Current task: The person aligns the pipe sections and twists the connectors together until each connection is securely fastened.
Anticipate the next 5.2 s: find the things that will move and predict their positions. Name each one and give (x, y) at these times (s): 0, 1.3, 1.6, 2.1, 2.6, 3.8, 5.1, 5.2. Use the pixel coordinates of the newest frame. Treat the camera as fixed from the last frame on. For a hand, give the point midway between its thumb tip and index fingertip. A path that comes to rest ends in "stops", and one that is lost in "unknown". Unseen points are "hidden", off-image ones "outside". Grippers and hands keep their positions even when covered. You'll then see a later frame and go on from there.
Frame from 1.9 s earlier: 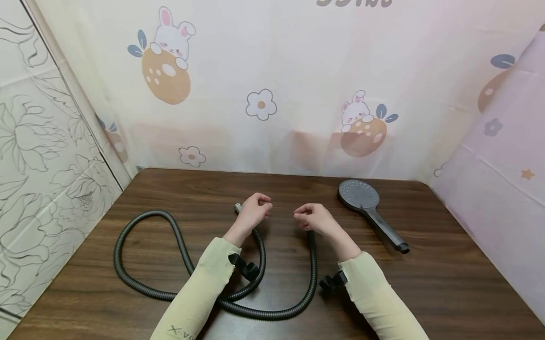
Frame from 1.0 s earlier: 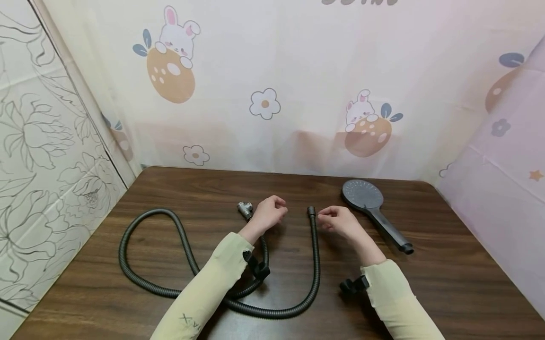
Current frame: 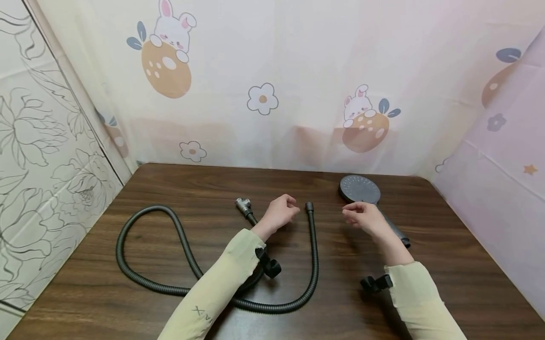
left hand: (306, 206) (319, 211) (319, 209) (320, 211) (322, 212) (326, 216) (328, 220) (328, 220)
right hand: (353, 211) (384, 207) (389, 210) (395, 219) (392, 220) (370, 221) (362, 211) (358, 209)

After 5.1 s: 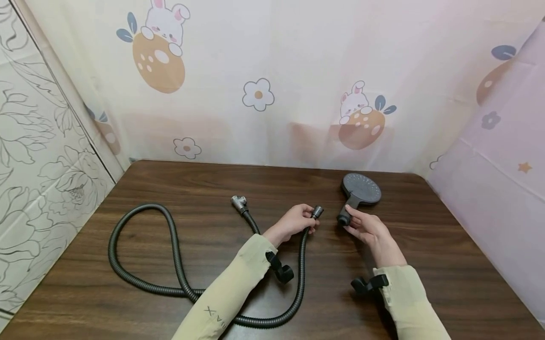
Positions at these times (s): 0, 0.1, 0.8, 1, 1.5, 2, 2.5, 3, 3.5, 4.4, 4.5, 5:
gray handheld shower head: (355, 198) (354, 199) (352, 197) (352, 196) (356, 193) (364, 185) (364, 183) (363, 181) (360, 179) stops
right hand: (358, 208) (354, 206) (351, 204) (351, 204) (350, 204) (351, 197) (350, 195) (348, 194) stops

